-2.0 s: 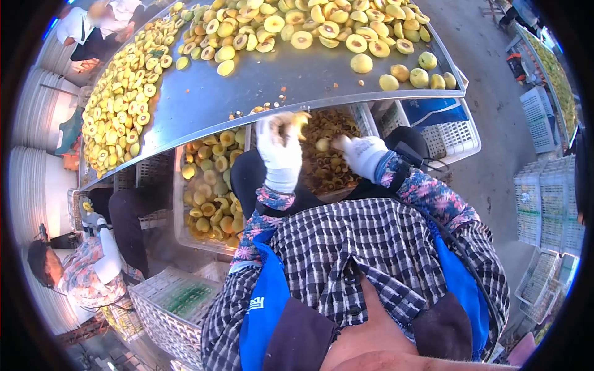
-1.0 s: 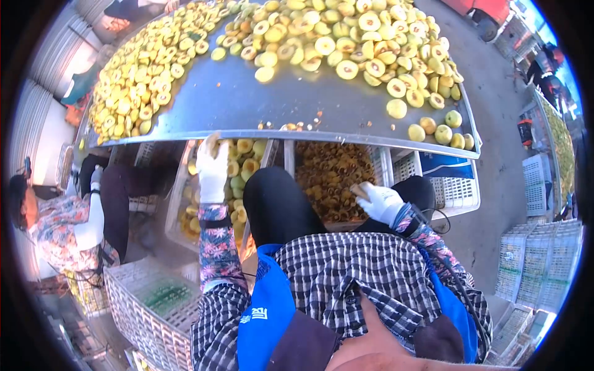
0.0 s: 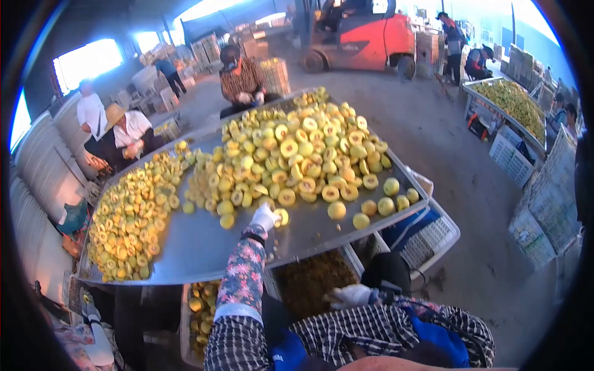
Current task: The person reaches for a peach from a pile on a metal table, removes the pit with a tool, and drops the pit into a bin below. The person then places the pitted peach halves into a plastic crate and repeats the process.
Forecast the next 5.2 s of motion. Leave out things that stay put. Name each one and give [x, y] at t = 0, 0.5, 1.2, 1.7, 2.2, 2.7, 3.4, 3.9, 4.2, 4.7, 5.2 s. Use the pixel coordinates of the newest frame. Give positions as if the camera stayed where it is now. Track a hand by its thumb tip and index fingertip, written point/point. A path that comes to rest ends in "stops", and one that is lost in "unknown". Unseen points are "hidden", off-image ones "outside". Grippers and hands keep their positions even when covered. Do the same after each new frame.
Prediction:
wooden-handled pitting knife: [329, 298] [308, 249] [301, 262] [314, 248] [314, 255] [311, 264] [305, 269] [336, 292] [329, 289] [351, 144] [315, 126]
yellow peach half: [280, 217] [283, 240] [289, 255] [299, 250] [299, 252] [300, 256] [305, 259] hidden hidden hidden hidden
left hand: [280, 216]/[269, 204] [256, 228]/[274, 227] [257, 242]/[287, 243] [282, 238]/[297, 234] [285, 248]/[296, 236] [282, 242]/[295, 245] [294, 241]/[305, 248] [227, 273]/[226, 271] [227, 231]/[213, 221] [253, 162]/[240, 154] [265, 140]/[252, 142]
right hand: [333, 305]/[332, 296] [312, 261]/[314, 248] [304, 274]/[308, 263] [315, 260]/[320, 249] [317, 266]/[322, 255] [312, 276]/[318, 266] [312, 273]/[311, 284] [340, 299]/[346, 293] [333, 296]/[340, 290] [349, 151]/[354, 145] [313, 131]/[317, 130]

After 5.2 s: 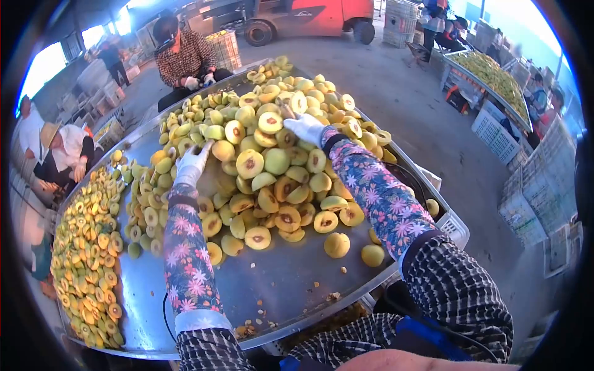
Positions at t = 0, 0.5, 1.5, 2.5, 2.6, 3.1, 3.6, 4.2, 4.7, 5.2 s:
wooden-handled pitting knife: [287, 113] [269, 210] [333, 83] [281, 153] [290, 162] [441, 216] [386, 336] outside outside [358, 359]
yellow peach half: hidden hidden hidden hidden hidden hidden [277, 275] outside outside [342, 358]
pile of peach halves: [265, 158] [270, 187] [275, 181] [274, 201] [271, 201] [261, 189] stops
left hand: [211, 144]/[194, 145] [227, 222]/[225, 213] [237, 203]/[227, 179] [226, 209]/[224, 193] [230, 215]/[229, 203] [281, 292]/[274, 263] [294, 297]/[290, 280] outside/[325, 368] outside/[329, 363] [319, 366]/[328, 339]
right hand: [285, 122]/[289, 118] [275, 221]/[274, 214] [325, 82]/[323, 84] [274, 172]/[263, 168] [283, 182]/[271, 175] [411, 245]/[393, 228] [383, 352]/[373, 340] outside/[367, 366] outside/[374, 369] [363, 369]/[368, 358]

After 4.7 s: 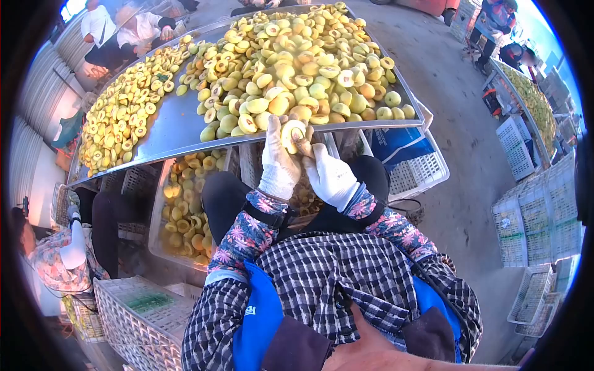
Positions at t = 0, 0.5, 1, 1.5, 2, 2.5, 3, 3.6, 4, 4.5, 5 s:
wooden-handled pitting knife: [303, 147] [307, 145] [301, 146] [299, 154] [303, 158] [290, 162] [271, 175] [264, 178] [282, 169] [288, 183] [293, 188]
yellow peach half: [293, 135] [296, 135] [289, 135] [292, 135] [297, 142] [290, 149] [267, 159] [262, 162] [222, 164] hidden hidden
left hand: [271, 118]/[286, 117] [279, 118]/[294, 115] [270, 123]/[282, 120] [277, 128]/[285, 124] [293, 136]/[291, 129] [272, 131]/[284, 135] [249, 140]/[262, 145] [240, 144]/[254, 149] [192, 159]/[213, 152] [205, 237]/[198, 226] [254, 124]/[239, 115]
right hand: [307, 161]/[314, 151] [307, 160]/[315, 154] [302, 159]/[308, 148] [299, 168]/[306, 159] [303, 160]/[303, 173] [296, 165]/[291, 182] [279, 176]/[274, 190] [273, 180]/[268, 194] [287, 179]/[283, 178] [294, 195]/[292, 185] [297, 198]/[297, 187]

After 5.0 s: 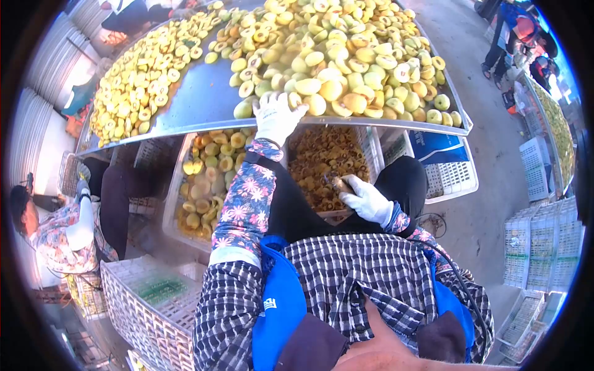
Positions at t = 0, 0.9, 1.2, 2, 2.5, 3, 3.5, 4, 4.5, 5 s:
wooden-handled pitting knife: [339, 184] [344, 139] [342, 149] [354, 157] [348, 154] [343, 156] [346, 160] [346, 159] [346, 142] [339, 170]
yellow peach half: hidden [329, 124] [331, 135] [347, 136] [346, 137] [342, 137] [346, 144] [344, 137] [325, 132] [322, 127]
left hand: [302, 107]/[284, 94] [302, 109]/[323, 103] [306, 105]/[333, 119] [336, 108]/[349, 115] [343, 113]/[350, 123] [327, 108]/[339, 117] [336, 113]/[344, 128] [324, 107]/[339, 117] [301, 107]/[319, 112] [295, 105]/[312, 106]
right hand: [343, 196]/[342, 183] [345, 154]/[352, 138] [343, 163]/[352, 154] [360, 153]/[352, 173] [353, 154]/[345, 173] [342, 168]/[345, 161] [350, 164]/[340, 167] [349, 170]/[346, 166] [350, 151]/[344, 159] [346, 172]/[342, 184]

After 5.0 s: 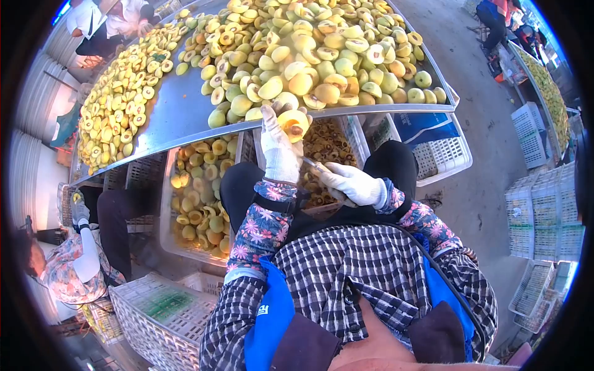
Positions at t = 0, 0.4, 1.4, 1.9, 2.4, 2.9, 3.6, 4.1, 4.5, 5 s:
wooden-handled pitting knife: [316, 168] [314, 145] [332, 157] [347, 119] [324, 144] [316, 151] [320, 146] [319, 150] [323, 157] [315, 161]
yellow peach half: [292, 125] [315, 126] hidden hidden hidden hidden hidden hidden hidden hidden
yellow peach half: [271, 88] [271, 88] [274, 85] [327, 130] [302, 135] [305, 137] [308, 133] [312, 135] [315, 143] [313, 147]
left hand: [261, 108]/[280, 105] [294, 110]/[307, 108] [279, 97]/[266, 79] [317, 148]/[317, 118] [268, 122]/[291, 112] [278, 134]/[295, 120] [278, 131]/[293, 114] [291, 125]/[300, 117] [298, 124]/[310, 126] [294, 121]/[308, 129]
right hand: [323, 169]/[322, 181] [318, 148]/[320, 128] [331, 171]/[333, 157] [343, 130]/[330, 122] [327, 157]/[334, 143] [317, 166]/[326, 154] [319, 161]/[328, 149] [321, 167]/[330, 157] [321, 167]/[324, 166] [318, 170]/[313, 175]

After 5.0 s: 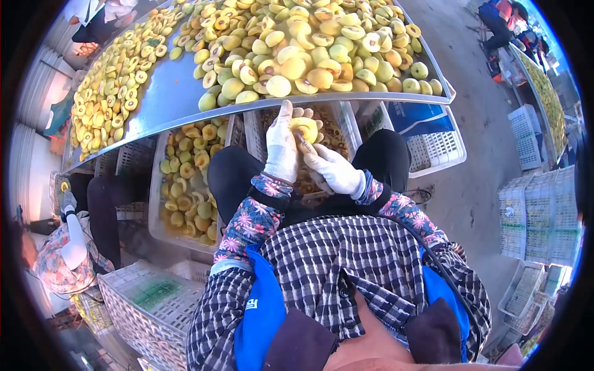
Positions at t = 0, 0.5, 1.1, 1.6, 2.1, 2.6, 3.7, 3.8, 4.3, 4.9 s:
wooden-handled pitting knife: [304, 145] [311, 149] [321, 145] [322, 127] [321, 130] [314, 123] [303, 130] [303, 132] [314, 135] [322, 148]
yellow peach half: [303, 130] [237, 124] hidden hidden hidden hidden hidden hidden hidden hidden
yellow peach half: [278, 86] [278, 86] [282, 82] [264, 96] [272, 113] [285, 119] [292, 121] [294, 122] [309, 122] [227, 127]
left hand: [284, 103]/[299, 113] [217, 109]/[227, 106] [292, 90]/[286, 72] [238, 81]/[265, 82] [248, 98]/[274, 98] [261, 102]/[284, 101] [269, 104]/[291, 103] [271, 102]/[293, 105] [301, 105]/[310, 107] [226, 116]/[224, 110]
right hand: [308, 154]/[302, 159] [316, 162]/[318, 153] [330, 165]/[324, 141] [329, 144]/[331, 124] [324, 133]/[324, 138] [317, 138]/[322, 118] [310, 148]/[312, 126] [311, 149]/[313, 131] [316, 149]/[318, 139] [326, 157]/[325, 158]

